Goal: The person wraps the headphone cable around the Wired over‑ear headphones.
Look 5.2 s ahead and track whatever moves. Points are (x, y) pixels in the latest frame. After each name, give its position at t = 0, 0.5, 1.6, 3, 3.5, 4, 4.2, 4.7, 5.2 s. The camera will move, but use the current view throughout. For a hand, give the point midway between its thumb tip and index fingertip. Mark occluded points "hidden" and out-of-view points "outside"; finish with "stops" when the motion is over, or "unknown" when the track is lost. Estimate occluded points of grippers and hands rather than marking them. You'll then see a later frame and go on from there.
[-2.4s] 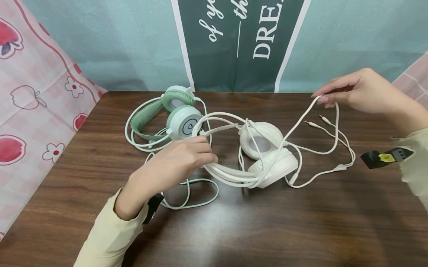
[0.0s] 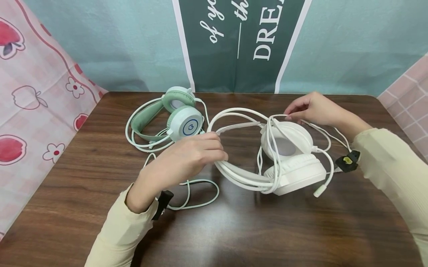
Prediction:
white wired over-ear headphones: (271, 153) (252, 132) (245, 116) (225, 104) (221, 103) (227, 105) (228, 105) (223, 99) (223, 103)
left hand: (221, 157) (208, 142) (200, 131) (191, 125) (190, 125) (196, 125) (200, 127) (201, 121) (208, 123)
right hand: (293, 117) (305, 122) (305, 129) (311, 157) (309, 163) (301, 167) (297, 170) (293, 175) (295, 168)

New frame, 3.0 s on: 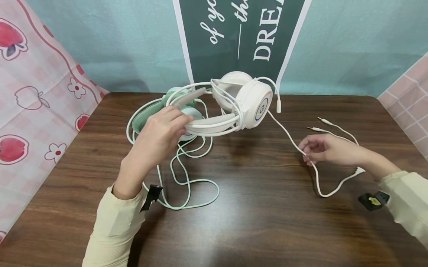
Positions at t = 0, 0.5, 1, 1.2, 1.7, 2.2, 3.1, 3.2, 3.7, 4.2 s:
white wired over-ear headphones: (225, 105) (221, 104) (227, 105) (228, 106) (223, 99) (223, 103) (233, 114) (234, 115) (244, 125) (250, 138)
left hand: (191, 125) (191, 125) (197, 125) (200, 127) (201, 121) (208, 123) (216, 133) (217, 133) (221, 141) (217, 147)
right hand: (310, 157) (309, 163) (301, 167) (297, 170) (293, 175) (294, 168) (306, 121) (306, 118) (304, 104) (305, 88)

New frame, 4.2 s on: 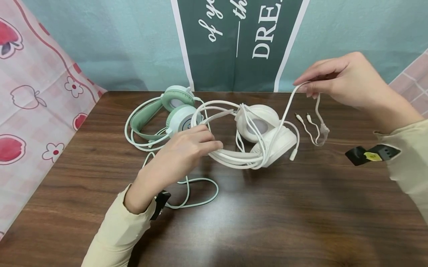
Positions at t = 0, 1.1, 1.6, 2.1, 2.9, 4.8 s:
white wired over-ear headphones: (249, 136) (258, 143) (260, 146) (264, 145) (268, 149) hidden
left hand: (216, 145) (218, 151) (219, 153) stops
right hand: (305, 86) (297, 87) (289, 98) (280, 101) (279, 115) unknown

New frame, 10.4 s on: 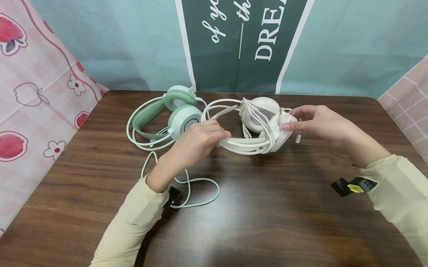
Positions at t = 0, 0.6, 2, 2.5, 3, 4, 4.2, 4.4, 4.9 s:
white wired over-ear headphones: (252, 126) (254, 128) (251, 130) (253, 129) (279, 117) (322, 103) stops
left hand: (227, 136) (229, 141) (214, 137) (217, 147) (220, 147) (227, 158) (227, 159) (227, 159) (216, 148)
right hand: (292, 120) (292, 130) (283, 125) (286, 125) (313, 114) (361, 98) (361, 99) (362, 104) (357, 104)

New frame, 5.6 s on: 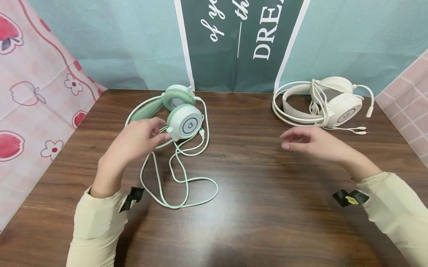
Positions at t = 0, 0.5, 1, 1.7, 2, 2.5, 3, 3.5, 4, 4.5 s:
mint green wired over-ear headphones: (166, 118) (166, 118) (166, 118) (166, 118) (175, 119) (206, 125) (232, 133) (237, 134) stops
left hand: (169, 131) (138, 123) (132, 127) (141, 130) (148, 132) (178, 139) (203, 140) (205, 134) (197, 131) (202, 137)
right hand: (288, 143) (279, 164) (279, 168) (281, 168) (282, 162) (282, 150) (280, 136) (275, 135) (270, 137) (271, 140)

